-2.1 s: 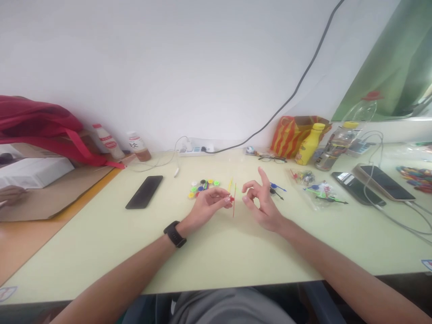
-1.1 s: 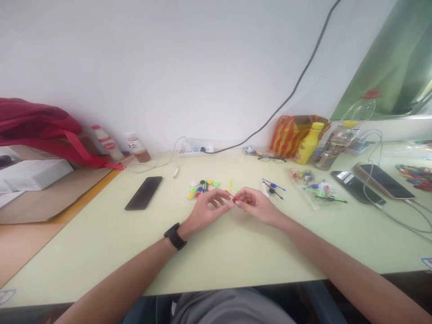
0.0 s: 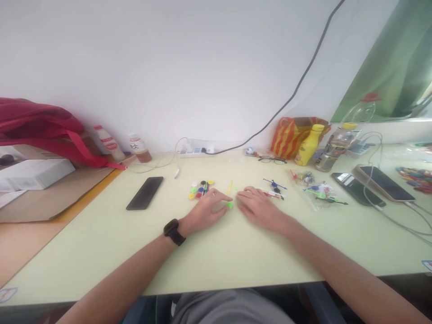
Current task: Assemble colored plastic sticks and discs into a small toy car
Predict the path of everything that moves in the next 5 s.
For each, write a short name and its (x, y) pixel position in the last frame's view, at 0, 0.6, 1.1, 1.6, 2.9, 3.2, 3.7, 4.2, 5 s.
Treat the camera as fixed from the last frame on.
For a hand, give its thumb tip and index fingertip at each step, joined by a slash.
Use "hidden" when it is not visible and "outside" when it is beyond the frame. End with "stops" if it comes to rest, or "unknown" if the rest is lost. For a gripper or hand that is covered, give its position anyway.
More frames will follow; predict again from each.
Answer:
green plastic disc: (230, 205) (228, 207) (229, 201) (232, 205) (234, 213) (236, 212) (235, 202) stops
green plastic stick: (236, 191) (239, 197) (243, 192) (234, 206) (237, 204) (237, 206) (236, 207) (233, 198) (237, 202)
left hand: (228, 208)/(234, 202) (231, 211)/(231, 208) (233, 209)/(230, 201) (237, 211)/(240, 205) (234, 218)/(239, 215) (236, 219)/(238, 216) (235, 206)/(235, 200) (233, 202)/(232, 197) (234, 205)/(232, 199)
right hand: (242, 206)/(236, 205) (247, 202)/(246, 208) (244, 196)/(244, 191) (236, 209)/(232, 203) (239, 201)/(237, 200) (239, 199)/(238, 200) (248, 190)/(243, 193) (247, 192)/(259, 213) (246, 193)/(241, 184)

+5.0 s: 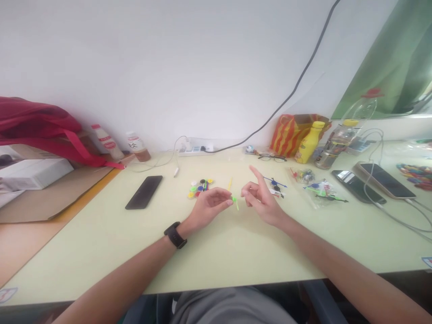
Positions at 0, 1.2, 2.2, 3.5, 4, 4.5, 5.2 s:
green plastic disc: (234, 198) (241, 209) hidden hidden hidden hidden hidden
green plastic stick: (236, 201) (242, 209) hidden hidden hidden hidden hidden
yellow plastic stick: (231, 184) (231, 184) (232, 189) (228, 201) (231, 199) (235, 199) (234, 203)
left hand: (233, 204)/(232, 198) (215, 194)/(216, 181) (227, 204)/(229, 200) (234, 206)/(238, 199) (231, 205)/(233, 198) (234, 208)/(236, 205) (231, 203)/(230, 197)
right hand: (245, 191)/(241, 182) (248, 212)/(248, 213) (234, 208)/(228, 200) (237, 202)/(235, 202) (239, 197)/(238, 199) (238, 196)/(238, 196) (244, 192)/(250, 212)

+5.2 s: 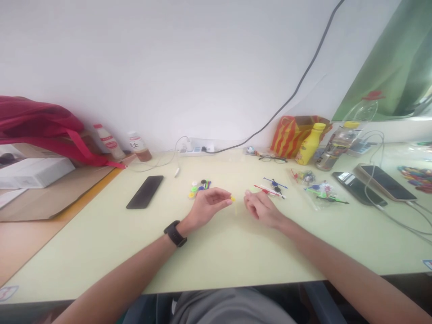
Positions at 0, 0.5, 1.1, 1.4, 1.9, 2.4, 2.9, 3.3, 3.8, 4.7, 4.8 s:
red disc-and-stick spinner: (265, 191) (265, 191) (265, 191) (265, 191) (265, 191) (265, 191) (259, 185) (247, 190) (233, 196) (233, 202) (233, 202)
green plastic disc: hidden hidden hidden hidden (260, 196) (260, 196) (260, 196) (244, 210) (243, 207) (241, 211) (241, 211)
green plastic stick: hidden hidden hidden hidden (260, 195) (260, 195) (260, 195) (242, 209) stops
yellow plastic disc: (233, 198) (234, 199) (233, 198) (234, 198) (233, 202) (245, 203) (245, 202) (235, 207) (235, 209) (228, 211) (228, 211)
yellow plastic stick: (235, 203) (236, 206) (234, 199) (234, 201) (233, 202) (240, 204) (247, 206) (236, 208) (237, 207) (227, 205) (227, 205)
black disc-and-stick spinner: (277, 189) (277, 189) (277, 189) (277, 189) (277, 189) (277, 189) (263, 190) (253, 191) (240, 193) (242, 187) (242, 189)
blue disc-and-stick spinner: (275, 184) (275, 184) (275, 184) (275, 184) (275, 184) (275, 184) (264, 184) (230, 197) (232, 196) stops
white disc-and-stick spinner: (272, 192) (272, 192) (272, 192) (272, 192) (272, 192) hidden hidden hidden (249, 202) (250, 206) (250, 206)
left hand: (232, 204)/(231, 198) (233, 205)/(232, 200) (232, 204)/(231, 199) (233, 205)/(231, 200) (235, 211)/(228, 209) (231, 200)/(227, 202) (230, 204)/(231, 201) (230, 212)/(234, 190) (232, 210)/(238, 200) (229, 210)/(234, 200) (229, 210)/(234, 200)
right hand: (245, 193)/(251, 212) (236, 202)/(240, 199) (245, 191)/(252, 212) (236, 203)/(242, 200) (235, 207)/(240, 213) (246, 206)/(249, 210) (259, 186)/(261, 187) (235, 214)/(225, 199) (247, 212)/(241, 198) (243, 192)/(242, 194) (243, 195)/(242, 196)

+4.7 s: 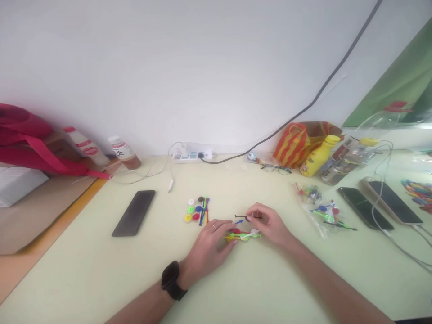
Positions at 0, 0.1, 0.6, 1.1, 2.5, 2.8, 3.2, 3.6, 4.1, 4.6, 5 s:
black disc-and-stick spinner: (248, 218) (249, 219) (246, 228) stops
blue disc-and-stick spinner: (238, 223) (238, 223) (230, 229) stops
clear plastic bag: (236, 166) (236, 166) (236, 166) (236, 166) (234, 176) (232, 172) (233, 169) (234, 168) (227, 177) (218, 191) (219, 207)
left hand: (233, 241)/(238, 229) (232, 240)/(238, 230) (236, 241)/(240, 224) (234, 211)/(234, 202) (231, 179)/(228, 181) (213, 167)/(211, 172) (220, 179)/(218, 174) (218, 177)/(225, 171) (224, 184)/(234, 175) (202, 174)/(237, 188) (233, 239)/(250, 212)
right hand: (248, 217)/(246, 219) (247, 221)/(246, 221) (248, 222)/(245, 220) (241, 179)/(240, 172) (247, 178)/(243, 164) (250, 187)/(241, 166) (256, 184)/(248, 166) (256, 177)/(255, 172) (259, 185)/(242, 178) (272, 222)/(232, 200) (249, 257)/(217, 226)

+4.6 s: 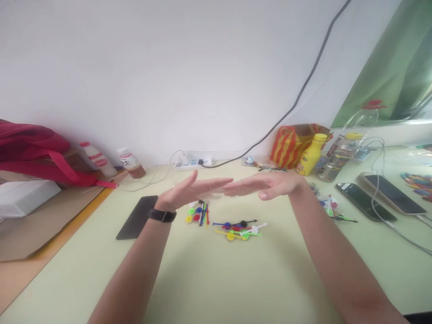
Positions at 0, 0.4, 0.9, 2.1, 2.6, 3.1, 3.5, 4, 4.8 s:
black disc-and-stick spinner: (243, 223) (243, 223) (243, 223) (234, 178) (232, 185) (221, 183) (217, 181) (211, 187) hidden
blue disc-and-stick spinner: (227, 225) (227, 225) (227, 225) (227, 225) (227, 225) (227, 225) (228, 226) (241, 187) (239, 174)
clear plastic bag: (216, 190) (218, 205) (211, 182) (220, 185) (224, 189) (219, 179) (216, 167) (213, 170) (218, 188)
left hand: (198, 168)/(231, 182) (228, 225)/(244, 203) (209, 187)/(220, 177) (224, 191)/(236, 181) (237, 200)/(241, 181) (229, 190)/(233, 173) (206, 170)/(225, 159) (207, 170)/(222, 164) (226, 189)/(235, 179)
right hand: (259, 202)/(225, 189) (242, 239)/(213, 214) (243, 210)/(239, 208) (243, 174)/(240, 175) (243, 182)/(240, 181) (249, 174)/(250, 179) (223, 231)/(224, 230) (242, 186)/(241, 188) (249, 176)/(246, 173)

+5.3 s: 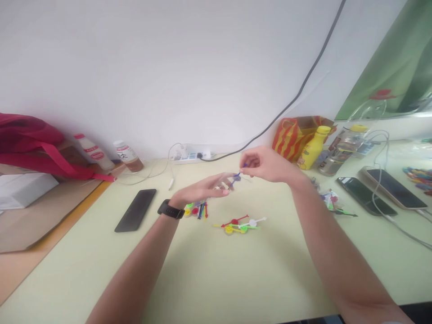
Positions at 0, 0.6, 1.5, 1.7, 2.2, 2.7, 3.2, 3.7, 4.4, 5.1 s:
red disc-and-stick spinner: (234, 221) (234, 221) (234, 221) (234, 221) (233, 220) (236, 163) (239, 165) (241, 169) (238, 185) (227, 180)
black disc-and-stick spinner: hidden hidden (225, 187) (217, 174) (209, 169) (216, 179) (226, 185) (226, 185) (224, 180) (220, 177)
blue disc-and-stick spinner: (236, 177) (230, 182) (227, 183) (219, 171) (207, 164) (216, 178) (227, 183) (228, 183) (225, 179) (220, 175)
clear plastic bag: (223, 183) (225, 184) (231, 182) (228, 175) (212, 153) (222, 172) (232, 180) (233, 180) (232, 178) (225, 167)
left hand: (230, 192)/(240, 176) (231, 185)/(242, 174) (229, 175)/(238, 182) (220, 172)/(223, 171) (215, 169)/(213, 167) (227, 186)/(226, 179) (236, 195)/(234, 188) (235, 193)/(233, 186) (233, 188)/(230, 182) (231, 181)/(229, 174)
right hand: (242, 173)/(242, 173) (237, 171)/(238, 174) (248, 158)/(245, 156) (252, 169)/(250, 166) (246, 224)/(244, 220) (246, 162)/(245, 164) (243, 159)/(241, 161) (246, 159)/(243, 163) (256, 162)/(259, 165) (248, 225)/(244, 226)

